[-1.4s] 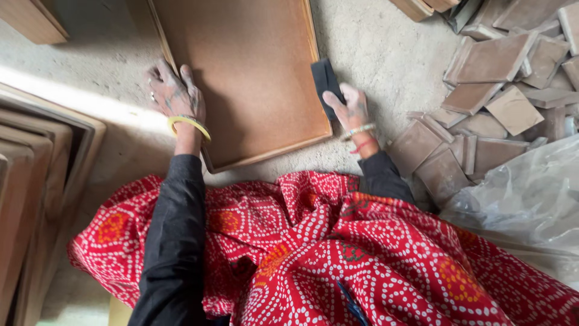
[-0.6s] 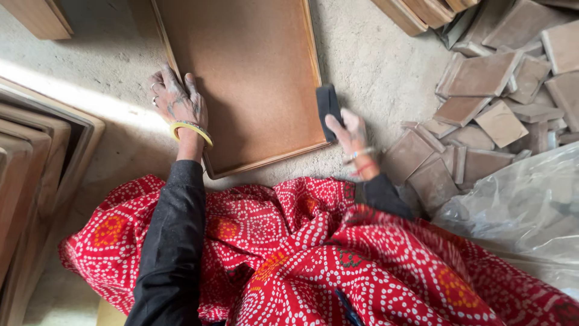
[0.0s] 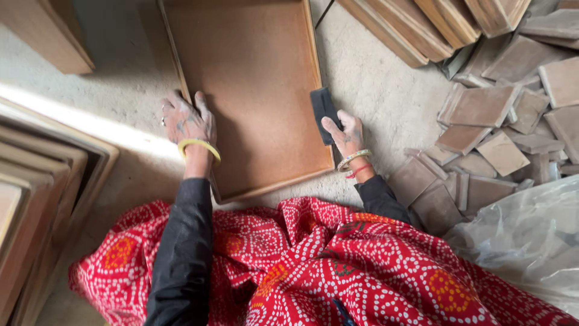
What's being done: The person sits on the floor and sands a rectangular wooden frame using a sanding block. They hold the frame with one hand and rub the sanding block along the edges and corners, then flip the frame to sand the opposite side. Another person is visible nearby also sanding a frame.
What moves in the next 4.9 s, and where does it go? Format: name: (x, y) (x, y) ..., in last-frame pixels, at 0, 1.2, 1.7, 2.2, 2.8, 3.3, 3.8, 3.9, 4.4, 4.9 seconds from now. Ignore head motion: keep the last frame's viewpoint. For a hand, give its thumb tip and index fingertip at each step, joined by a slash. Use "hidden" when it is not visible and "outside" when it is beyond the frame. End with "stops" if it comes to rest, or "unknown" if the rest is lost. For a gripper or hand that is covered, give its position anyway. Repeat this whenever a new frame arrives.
rectangular wooden tray frame: (249, 91) (254, 95) (253, 94) (253, 95) (255, 94) (256, 94) (259, 94) (257, 95) (259, 96) (273, 89)
black sanding block: (326, 115) (324, 79) (326, 72) (335, 70) (322, 71) (325, 79) (315, 26) (315, 24) (315, 25) (332, 60)
left hand: (198, 96)/(176, 96) (199, 93)/(181, 93) (203, 91)/(184, 92) (204, 93)/(183, 94) (207, 91)/(185, 93) (209, 93)/(185, 94) (207, 98)/(184, 99) (207, 100)/(184, 101) (204, 102)/(188, 102) (219, 75)/(194, 64)
right hand: (321, 118)/(339, 128) (318, 79)/(322, 77) (328, 77)/(335, 57) (329, 70)/(336, 57) (317, 81)/(322, 69) (324, 77)/(326, 69) (311, 17)/(316, 12) (310, 14)/(315, 8) (311, 20)/(314, 19) (327, 53)/(330, 45)

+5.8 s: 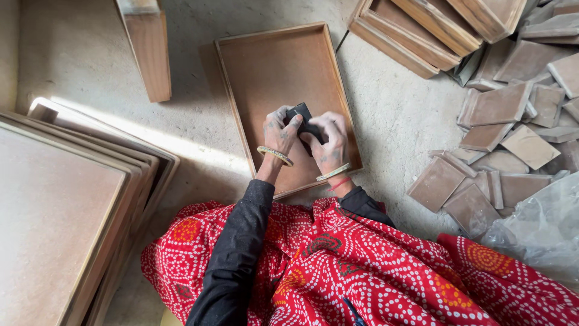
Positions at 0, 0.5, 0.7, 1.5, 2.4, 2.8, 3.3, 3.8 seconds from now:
rectangular wooden tray frame: (288, 107) (288, 107) (282, 110) (284, 115) (283, 118) (284, 114) stops
black sanding block: (304, 125) (354, 114) (352, 111) (330, 30) (323, 26) (346, 103) (325, 29) (353, 121)
left hand: (298, 115)/(295, 113) (238, 102)/(209, 93) (239, 112)/(218, 101) (239, 120)/(220, 109) (237, 121)/(217, 109) (239, 114)/(221, 103) (236, 121)/(216, 101) (235, 110)/(213, 92)
right hand: (305, 137)/(313, 122) (348, 111)/(351, 105) (345, 108)/(347, 103) (320, 22)/(327, 25) (312, 20)/(318, 19) (337, 95)/(340, 95) (311, 18)/(318, 20) (346, 121)/(350, 126)

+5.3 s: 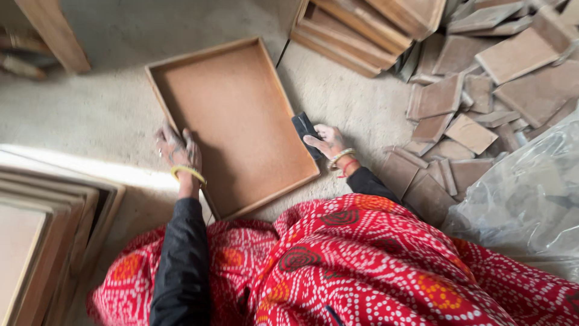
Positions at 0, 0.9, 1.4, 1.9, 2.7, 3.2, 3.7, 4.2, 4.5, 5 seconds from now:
rectangular wooden tray frame: (234, 125) (233, 123) (227, 128) (231, 120) (225, 137) (226, 147) (230, 144) (239, 148) (237, 146) (233, 143)
black sanding block: (308, 135) (301, 119) (327, 174) (327, 155) (320, 146) (297, 74) (305, 94) (301, 74) (300, 73) (302, 82)
left hand: (185, 127)/(162, 111) (187, 129)/(161, 115) (177, 126)/(149, 112) (256, 186)/(252, 185) (156, 158)/(142, 157) (152, 154)/(142, 170) (158, 150)/(148, 161) (161, 161)/(154, 169) (162, 161)/(156, 166) (157, 155)/(152, 157)
right hand: (299, 134)/(303, 130) (293, 121)/(302, 121) (322, 177)/(330, 177) (324, 157)/(325, 159) (314, 144)/(324, 150) (290, 72)/(303, 80) (293, 89)/(309, 96) (293, 70)/(295, 77) (289, 65)/(297, 70) (290, 78)/(299, 84)

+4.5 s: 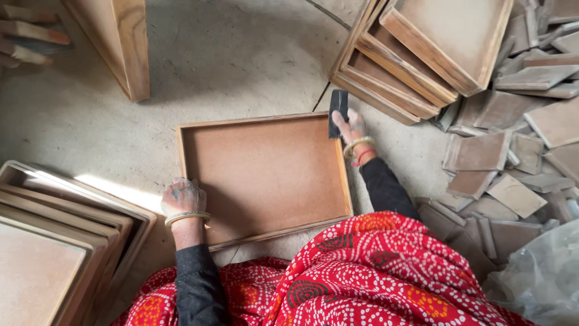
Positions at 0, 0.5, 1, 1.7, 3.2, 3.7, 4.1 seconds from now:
rectangular wooden tray frame: (266, 177) (263, 174) (258, 166) (258, 166) (257, 167) (276, 146) (276, 150)
black sanding block: (338, 113) (340, 122) (354, 195) (357, 197) (365, 191) (354, 187) (350, 193)
left hand: (192, 186)/(187, 191) (190, 180)/(184, 181) (193, 188)/(185, 188) (190, 180)/(181, 183) (200, 169)/(197, 169) (289, 225)/(288, 234) (230, 160)/(207, 154)
right hand: (329, 106)/(335, 110) (328, 118)/(335, 123) (347, 192)/(351, 190) (346, 188)/(352, 187) (357, 189)/(358, 187) (351, 189)/(348, 189) (345, 193)/(348, 194)

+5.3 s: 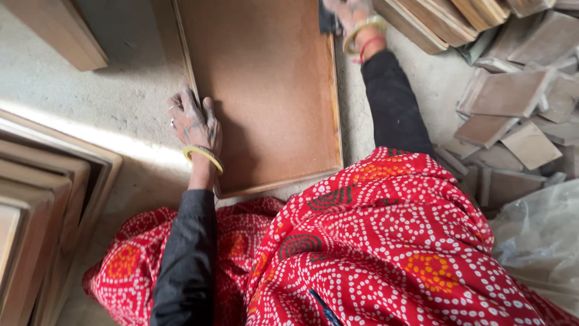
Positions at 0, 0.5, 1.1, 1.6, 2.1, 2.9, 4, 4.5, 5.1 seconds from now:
rectangular wooden tray frame: (260, 83) (266, 73) (274, 76) (269, 77) (270, 74) (270, 74) (270, 74) (267, 81) (264, 75)
black sanding block: (329, 9) (342, 138) (351, 118) (346, 102) (347, 122) (540, 67) (372, 132) (342, 139) (339, 120)
left hand: (208, 101)/(183, 80) (224, 94)/(193, 78) (310, 159)/(303, 145) (316, 153)/(311, 140) (361, 196)/(357, 184) outside (274, 193)/(276, 176) (216, 87)/(192, 87) (209, 103)/(195, 103)
right hand: outside (335, 140)/(334, 140) (343, 116)/(353, 124) (336, 100)/(348, 108) (331, 120)/(340, 118) (525, 76)/(551, 75) (363, 133)/(367, 129) (335, 141)/(343, 142) (331, 120)/(344, 126)

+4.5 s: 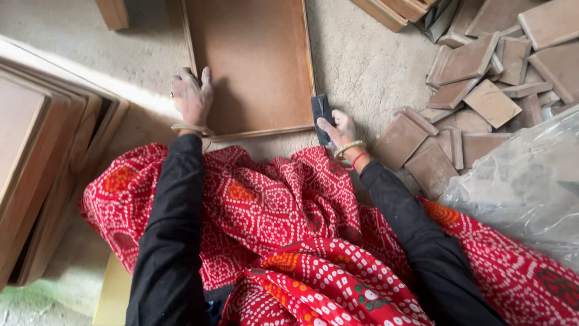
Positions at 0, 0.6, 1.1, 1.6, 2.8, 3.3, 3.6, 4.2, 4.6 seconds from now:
rectangular wooden tray frame: (249, 53) (248, 52) (248, 50) (245, 59) (252, 69) (249, 55) (246, 59) (235, 55) (234, 62)
black sanding block: (323, 119) (319, 101) (321, 107) outside outside (319, 118) (331, 128) (336, 106) (323, 110)
left hand: (209, 64)/(189, 64) (204, 81)/(192, 81) (202, 76)/(190, 78) (199, 79)/(188, 87) (203, 75)/(192, 82) (200, 63)/(189, 63) (204, 59)/(201, 64) (262, 117)/(265, 128) (158, 55)/(141, 62)
right hand: (316, 120)/(324, 122) (312, 101)/(324, 107) (314, 107)/(328, 115) outside outside (314, 118)/(325, 122) (327, 126)/(327, 130) (333, 107)/(333, 111) (316, 108)/(330, 118)

